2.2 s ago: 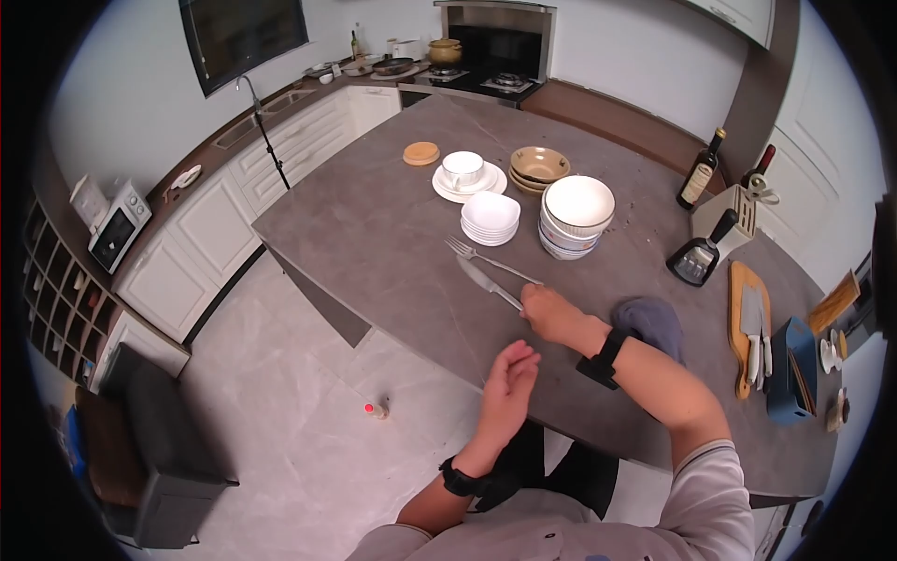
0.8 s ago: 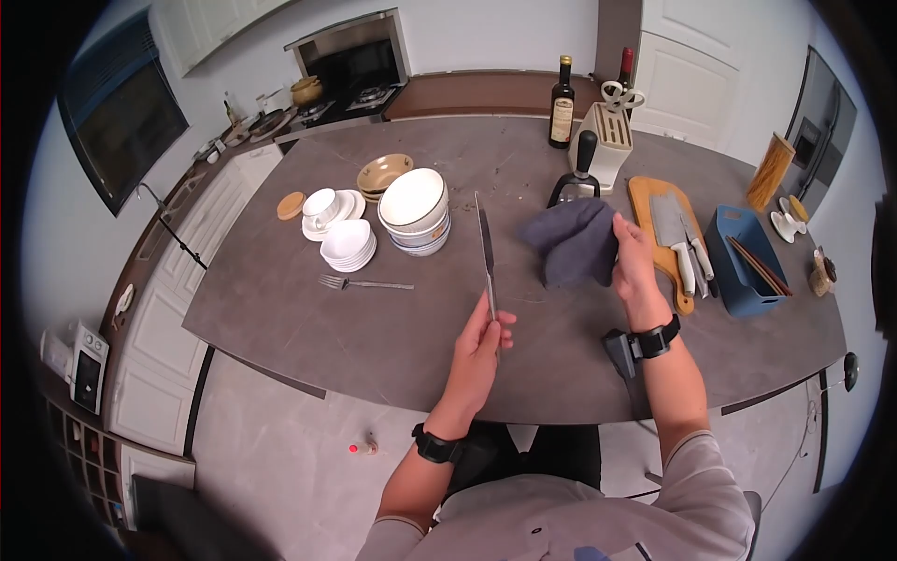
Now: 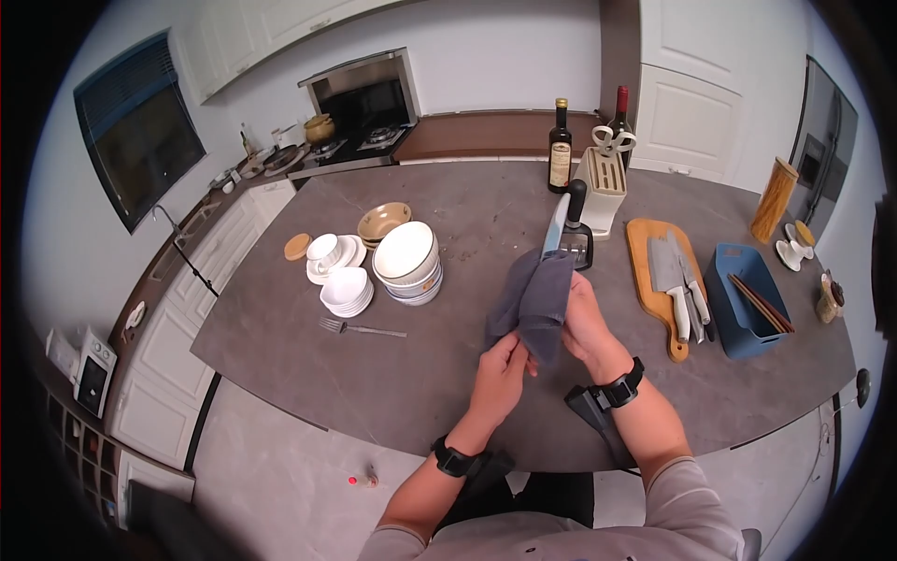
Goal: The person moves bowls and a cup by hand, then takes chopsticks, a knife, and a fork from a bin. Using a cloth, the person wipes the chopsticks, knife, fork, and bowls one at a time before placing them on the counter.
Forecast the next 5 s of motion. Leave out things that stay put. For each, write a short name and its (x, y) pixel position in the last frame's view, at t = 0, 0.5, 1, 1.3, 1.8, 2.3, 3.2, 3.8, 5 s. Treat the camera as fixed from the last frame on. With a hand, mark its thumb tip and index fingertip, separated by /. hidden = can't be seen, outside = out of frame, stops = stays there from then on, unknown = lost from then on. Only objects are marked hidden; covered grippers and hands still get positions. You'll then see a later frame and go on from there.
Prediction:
silver table knife: (548, 252) (530, 265) (539, 254) (534, 255) (525, 264) (539, 262) (493, 324) (509, 295) (497, 355)
gray-purple cloth: (534, 303) (522, 318) (517, 318) (521, 320) (515, 328) (522, 322) (567, 272) (514, 319) (577, 281)
left hand: (528, 343)/(536, 328) (518, 355)/(526, 347) (505, 374)/(519, 359) (500, 374)/(510, 355) (498, 378)/(512, 363) (495, 379)/(507, 360) (457, 393)/(469, 375) (492, 371)/(502, 354) (465, 412)/(477, 401)
right hand: (542, 279)/(534, 274) (526, 295)/(520, 291) (530, 289)/(522, 284) (524, 293)/(519, 286) (521, 299)/(514, 294) (533, 289)/(525, 285) (594, 246)/(575, 240) (518, 300)/(509, 296) (585, 252)/(579, 248)

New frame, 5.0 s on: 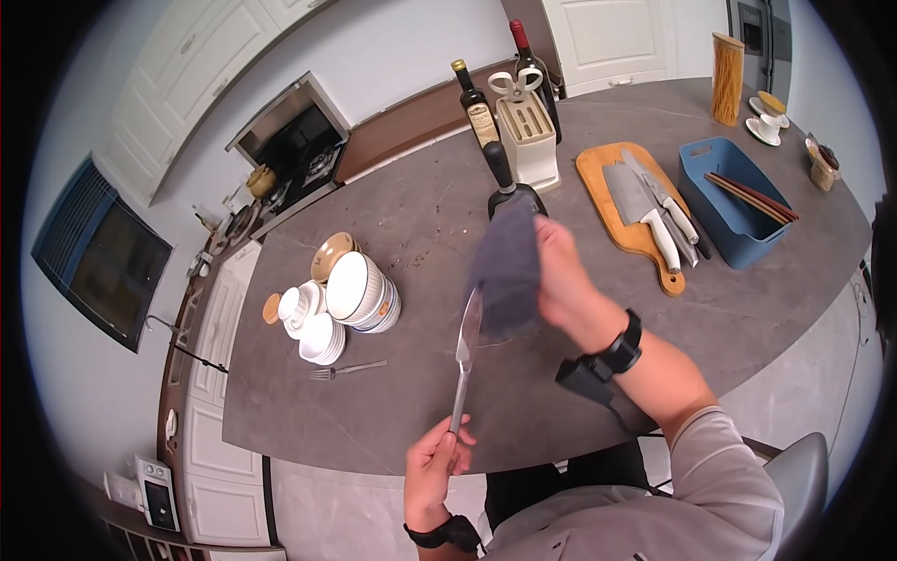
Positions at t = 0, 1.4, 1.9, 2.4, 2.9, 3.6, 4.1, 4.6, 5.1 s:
silver table knife: (464, 365) (463, 345) (456, 262) (452, 277) (450, 301) (440, 308) (430, 304) (437, 298) (446, 285)
gray-purple cloth: (506, 269) (521, 249) (449, 320) (462, 323) (464, 322) (459, 330) (460, 334) (461, 330) (461, 324)
left hand: (448, 433)/(460, 416) (454, 415)/(464, 397) (471, 359)/(487, 352) (468, 366)/(462, 354) (474, 390)/(495, 374) (486, 392)/(501, 378) (489, 392)/(512, 391) (474, 387)/(480, 373) (481, 386)/(499, 380)
right hand: (507, 230)/(498, 230) (528, 215)/(514, 214) (459, 302)/(451, 310) (456, 308)/(447, 315) (463, 301)/(447, 311) (455, 319)/(442, 328) (455, 322)/(440, 322) (447, 328)/(439, 328) (456, 302)/(440, 312)

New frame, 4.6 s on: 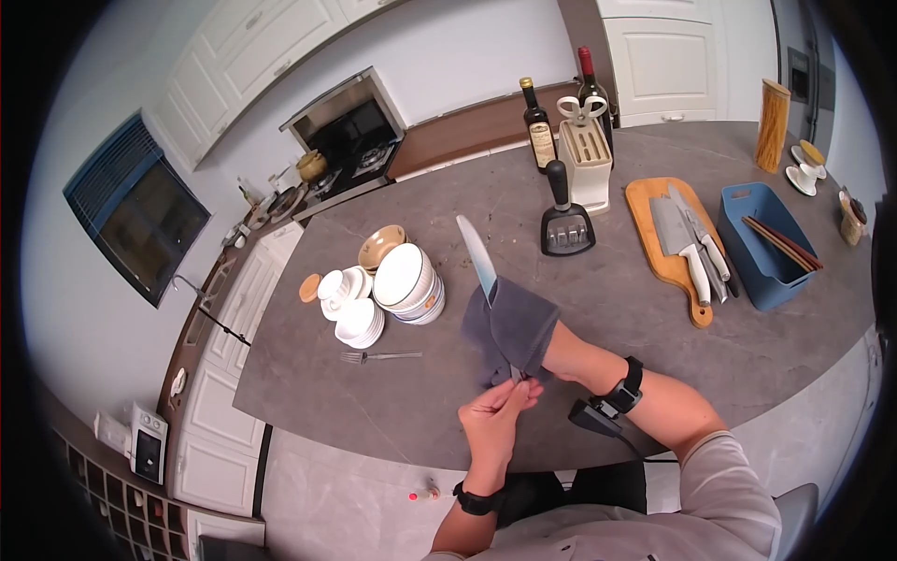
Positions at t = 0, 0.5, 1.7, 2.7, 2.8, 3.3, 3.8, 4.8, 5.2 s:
silver table knife: (491, 296) (503, 284) (423, 356) (396, 355) (394, 355) (382, 344) (499, 272) (486, 326) (496, 292)
gray-purple cloth: (510, 328) (513, 322) (478, 385) (479, 383) (481, 383) (494, 348) (505, 337) (530, 307) (497, 341)
left hand: (510, 384)/(517, 373) (518, 384)/(535, 381) (432, 350)/(440, 342) (388, 352)/(395, 337) (380, 353)/(385, 338) (401, 362)/(385, 338) (493, 377)/(510, 367) (466, 399)/(480, 382) (490, 380)/(504, 370)
right hand: (499, 323)/(489, 324) (512, 300)/(493, 308) (479, 386)/(471, 383) (477, 384)/(474, 385) (480, 381)/(477, 383) (490, 328)/(479, 332) (499, 314)/(489, 316) (533, 278)/(517, 280) (500, 316)/(486, 333)

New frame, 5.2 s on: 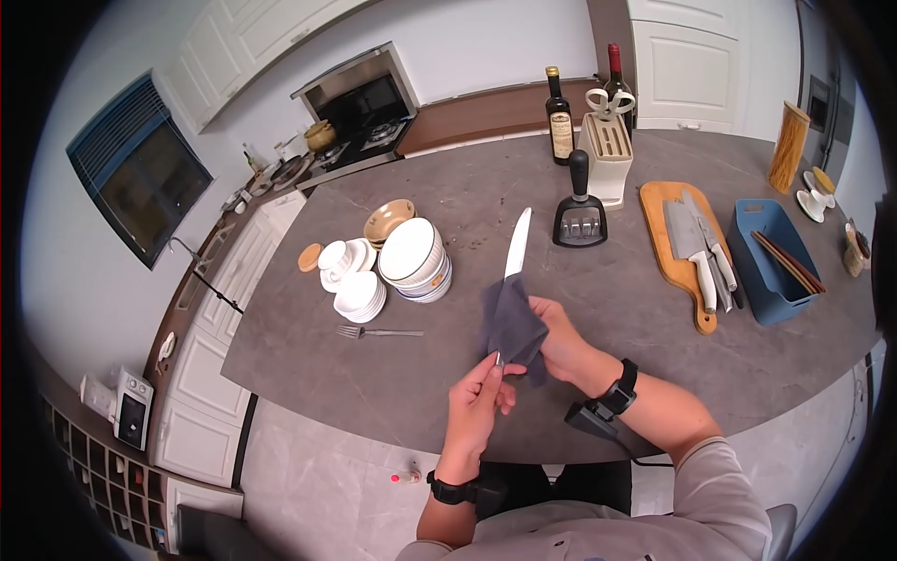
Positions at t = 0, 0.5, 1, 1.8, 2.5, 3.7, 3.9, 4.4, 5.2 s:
silver table knife: (512, 275) (527, 259) (497, 288) (387, 369) (439, 359) (794, 257) hidden hidden hidden
silver fork: (378, 332) (378, 332) (378, 332) (378, 332) (378, 332) (378, 332) (378, 332) (378, 332) (378, 387)
gray-purple cloth: (512, 325) (523, 317) (500, 340) (478, 410) (535, 347) stops
left hand: (497, 365)/(512, 357) (507, 382)/(519, 362) (493, 371)/(506, 362) (376, 364)/(394, 353) (438, 363)/(462, 339) (540, 413)/(550, 408) (539, 414)/(550, 409) (523, 415)/(539, 410) (377, 396)/(389, 381)
right hand: (513, 300)/(498, 317) (518, 292)/(507, 297) (499, 314)/(488, 334) (457, 390)/(458, 409) (512, 394)/(499, 398) (811, 271)/(812, 267) (810, 267)/(811, 265) (530, 323)/(529, 314) (399, 400)/(392, 400)

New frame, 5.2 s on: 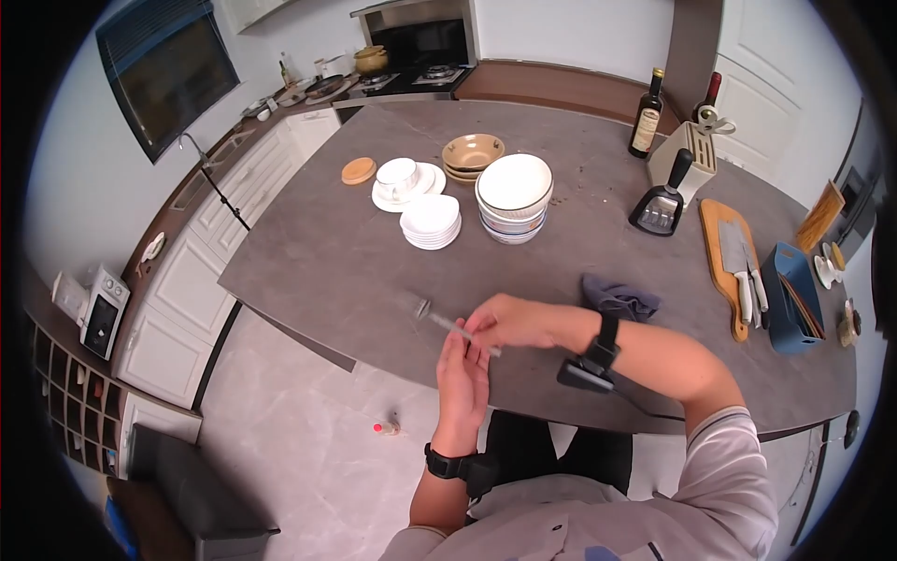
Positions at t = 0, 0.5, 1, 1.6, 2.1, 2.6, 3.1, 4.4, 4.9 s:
silver fork: (451, 325) (486, 319) (575, 318) (612, 241) (652, 235) (637, 230) (670, 217) (639, 332) (643, 273)
gray-purple cloth: (619, 299) (605, 325) (635, 285) (597, 333) (602, 311) (597, 311) (633, 265) (642, 263) (618, 274)
left hand: (456, 335)/(464, 320) (507, 350)/(507, 331) (579, 353)/(588, 342) (643, 339)/(640, 310) (630, 334)/(621, 308) (624, 324)/(614, 289) (623, 333)/(629, 338) (636, 343)/(644, 346) (617, 333)/(625, 350)
right hand: (478, 343)/(467, 343) (607, 330)/(617, 301) (661, 218)/(654, 231) (647, 313)/(632, 299) (642, 255)/(618, 267) (636, 253)/(618, 261) (670, 230)/(654, 228) (680, 226)/(666, 227) (665, 235)/(644, 242)

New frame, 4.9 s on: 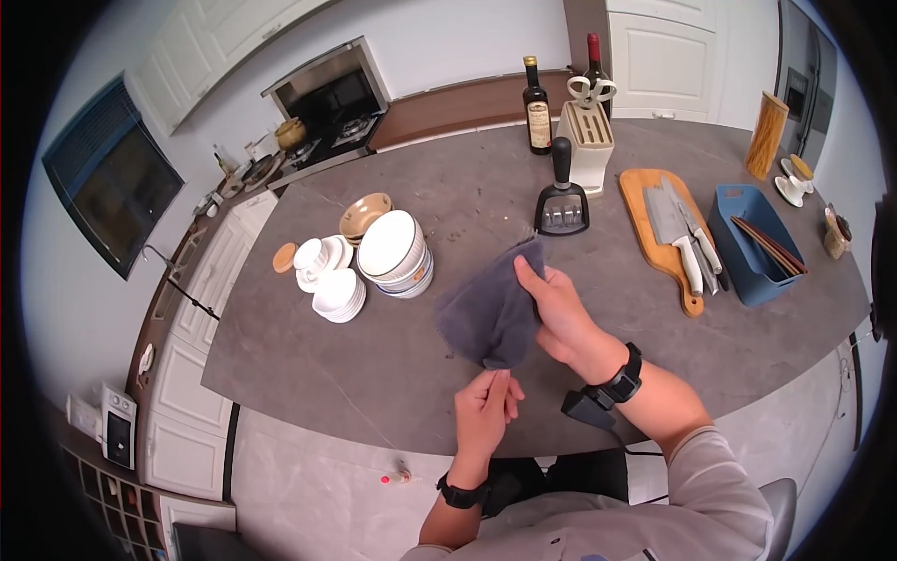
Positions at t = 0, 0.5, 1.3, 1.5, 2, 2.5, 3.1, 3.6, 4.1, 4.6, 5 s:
silver fork: (516, 302) (520, 242) (512, 250) (523, 244) (513, 246) (509, 247) (457, 307) (510, 232) (515, 220) (492, 202) (391, 206)
gray-purple cloth: (492, 309) (495, 312) (489, 317) (490, 313) (495, 317) (488, 318) (484, 372) (538, 308) (542, 296) (551, 288) (536, 303)
left hand: (505, 369)/(522, 383) (507, 371)/(528, 383) (497, 371)/(513, 374) (497, 371)/(514, 375) (505, 372)/(523, 378) (493, 374)/(508, 369) (434, 313)/(438, 301) (496, 213)/(504, 209) (506, 201)/(516, 198) (484, 197)/(487, 187) (378, 198)/(384, 185)
right hand: (521, 257)/(502, 270) (519, 261)/(499, 280) (513, 269)/(496, 281) (526, 255)/(502, 273) (522, 261)/(493, 278) (517, 261)/(491, 280) (472, 330)/(463, 340) (529, 255)/(520, 274) (529, 247)/(523, 269) (539, 240)/(534, 260) (524, 259)/(519, 280)

